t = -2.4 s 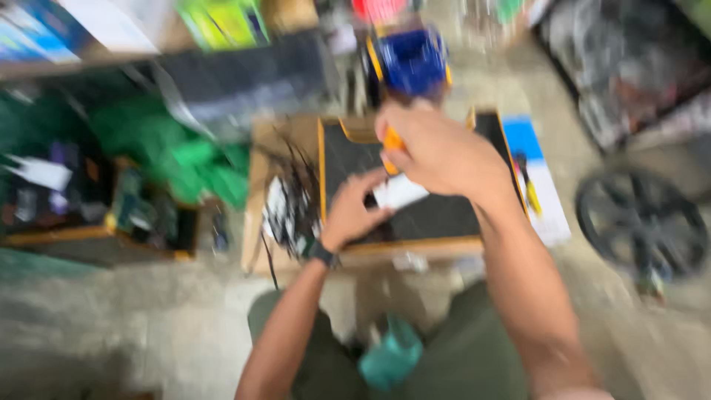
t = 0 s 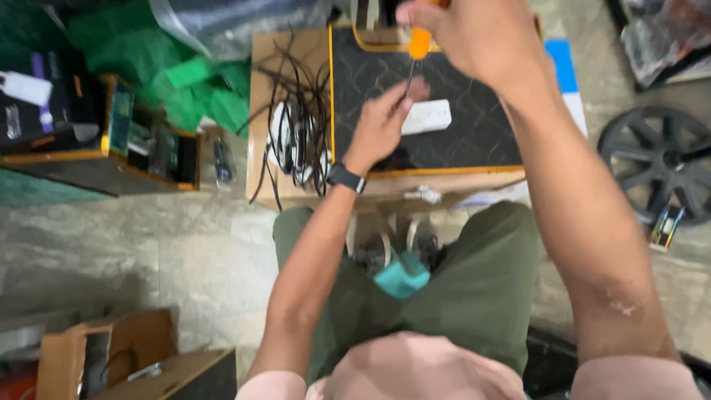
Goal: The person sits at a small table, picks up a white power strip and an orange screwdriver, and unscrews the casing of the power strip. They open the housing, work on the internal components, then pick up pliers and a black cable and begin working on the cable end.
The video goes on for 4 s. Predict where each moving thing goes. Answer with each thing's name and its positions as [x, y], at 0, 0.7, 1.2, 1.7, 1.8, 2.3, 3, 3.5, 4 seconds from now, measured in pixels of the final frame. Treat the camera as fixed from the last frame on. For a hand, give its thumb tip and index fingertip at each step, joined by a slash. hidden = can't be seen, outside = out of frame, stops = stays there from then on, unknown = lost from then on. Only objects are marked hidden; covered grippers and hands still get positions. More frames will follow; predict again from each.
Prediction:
orange-handled screwdriver: hidden [424, 47] [417, 36] [418, 41] [420, 36] [447, 26] [502, 46] [494, 53] [461, 63]
left hand: [410, 103]/[417, 82] [416, 106]/[414, 96] [413, 101]/[409, 92] [419, 109]/[414, 98] [419, 108]/[415, 97] [378, 81]/[387, 74] [389, 105]/[395, 90] [380, 90]/[386, 77] [389, 102]/[397, 92]

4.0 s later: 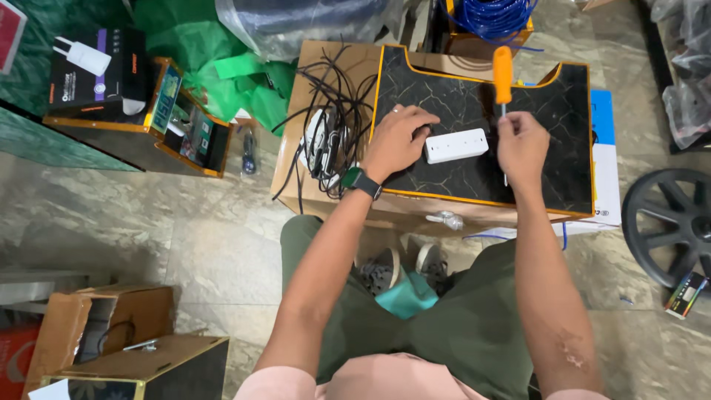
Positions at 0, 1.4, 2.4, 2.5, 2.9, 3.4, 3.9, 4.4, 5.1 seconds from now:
white power strip body: [457, 146] [467, 124] [462, 126] [463, 125] [462, 124] [462, 121] [463, 118] [461, 120] [458, 122]
left hand: [427, 129]/[436, 120] [449, 143]/[446, 121] [445, 132]/[441, 109] [446, 131]/[442, 107] [445, 128]/[444, 99] [451, 117]/[442, 95] [459, 119]/[446, 94] [457, 117]/[444, 99] [457, 112]/[444, 100]
right hand: [501, 117]/[504, 116] [501, 119]/[524, 100] [453, 145]/[485, 129] [454, 145]/[485, 128] [452, 143]/[480, 129] [448, 140]/[471, 122] [450, 140]/[468, 120] [449, 138]/[466, 121] [443, 145]/[460, 123]

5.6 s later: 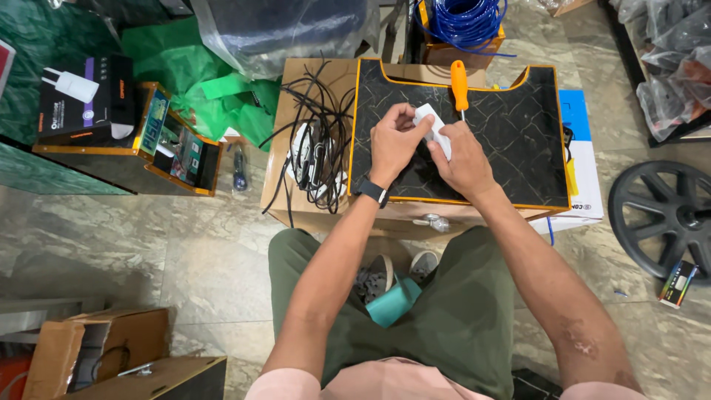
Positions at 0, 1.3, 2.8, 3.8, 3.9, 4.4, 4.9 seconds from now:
white power strip body: [435, 130] [441, 118] [429, 98] [435, 113] stops
flat white power strip cover: hidden [408, 133] [382, 144] [393, 145] [393, 146] [383, 142] [382, 145]
small silver screw: hidden hidden [435, 191] [435, 191] [435, 191] [426, 184] [400, 134]
left hand: [430, 116]/[417, 115] [388, 106]/[385, 99] [384, 120]/[390, 99] [393, 124]/[396, 111] [393, 124]/[397, 111] [384, 114]/[389, 106] [381, 115]/[387, 103]
right hand: [431, 146]/[442, 130] [457, 117]/[457, 104] [433, 100]/[431, 87] [442, 120]/[446, 109] [444, 131]/[442, 129] [433, 183]/[432, 181] [407, 131]/[405, 120]

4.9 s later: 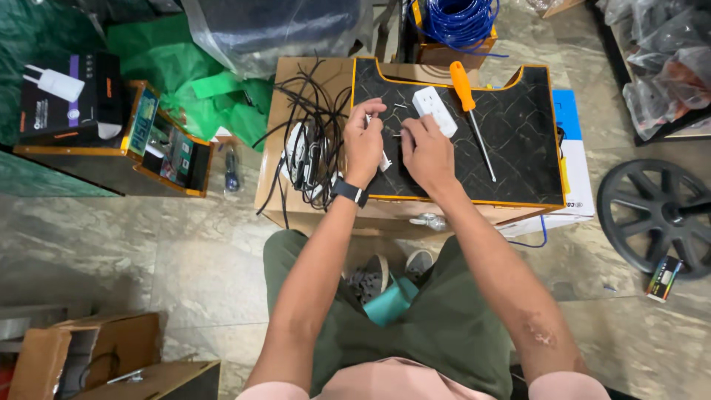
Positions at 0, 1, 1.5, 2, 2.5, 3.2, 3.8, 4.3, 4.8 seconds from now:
orange-handled screwdriver: [470, 111] [470, 111] [470, 111] [470, 111] [470, 111] [505, 100] [563, 93] [564, 95] [554, 97]
white power strip body: [435, 112] [435, 112] [435, 112] [439, 109] [440, 110] [440, 110] [461, 98] [472, 141] [473, 148]
flat white power strip cover: [379, 147] [375, 144] [373, 144] [362, 139] [369, 133] [392, 88] [388, 92] stops
small silver screw: [397, 136] hidden hidden [381, 137] stops
left hand: [377, 116]/[384, 104] [357, 115]/[356, 94] [360, 116]/[358, 91] [350, 118]/[348, 90] [341, 105]/[338, 105] [378, 110]/[385, 104] [456, 118]/[461, 86] [461, 157]/[471, 120] [467, 143]/[459, 118]
right hand: [404, 132]/[402, 122] [400, 138]/[388, 126] [393, 107]/[380, 96] [417, 91]/[407, 80] [502, 104]/[508, 96] [485, 110]/[486, 107] [536, 93]/[523, 96] stops

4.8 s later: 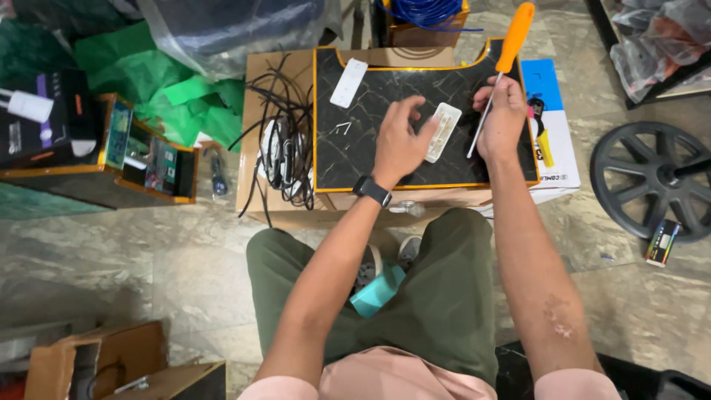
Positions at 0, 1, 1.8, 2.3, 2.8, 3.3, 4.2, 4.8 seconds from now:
orange-handled screwdriver: [501, 73] [467, 58] [446, 71] [455, 66] [460, 75] [464, 79] [437, 87] [432, 80]
white power strip body: [441, 132] [417, 131] [418, 129] [417, 130] [420, 133] [423, 136] [421, 146] [420, 145]
left hand: [435, 127]/[425, 102] [421, 159]/[427, 124] [430, 151]/[424, 128] [429, 151]/[424, 132] [428, 157]/[426, 135] [431, 161]/[429, 138] [434, 158]/[424, 130] [433, 156]/[424, 126]
right hand: [506, 66]/[492, 68] [463, 35]/[460, 45] [430, 57]/[435, 65] [447, 60]/[440, 67] [447, 71]/[443, 74] [457, 76]/[451, 71] [409, 84]/[417, 94] [405, 80]/[412, 86]

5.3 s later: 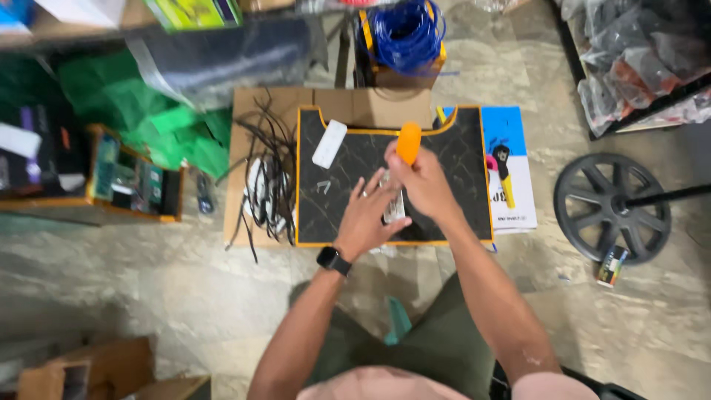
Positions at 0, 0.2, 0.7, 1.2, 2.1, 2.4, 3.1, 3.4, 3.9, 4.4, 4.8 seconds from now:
orange-handled screwdriver: [405, 158] [405, 158] [406, 179] [396, 173] [413, 191] [413, 184] [420, 167] [419, 175] [412, 152] [412, 147] [416, 151]
left hand: [408, 223]/[398, 190] [405, 220]/[396, 193] [405, 214]/[395, 188] [404, 213]/[395, 184] [401, 213]/[394, 195] [400, 210]/[398, 182] [409, 189]/[399, 185] [412, 189]/[417, 170] [414, 184]/[405, 179] [407, 180]/[413, 169] [415, 186]/[403, 181]
right hand: [391, 159]/[388, 158] [390, 164]/[390, 153] [386, 184]/[412, 143] [381, 177]/[388, 139] [402, 165]/[414, 145] [423, 157]/[425, 142] [395, 168]/[417, 128] [407, 156]/[421, 126] [396, 171]/[406, 156] [405, 166]/[410, 142] [396, 170]/[404, 159]

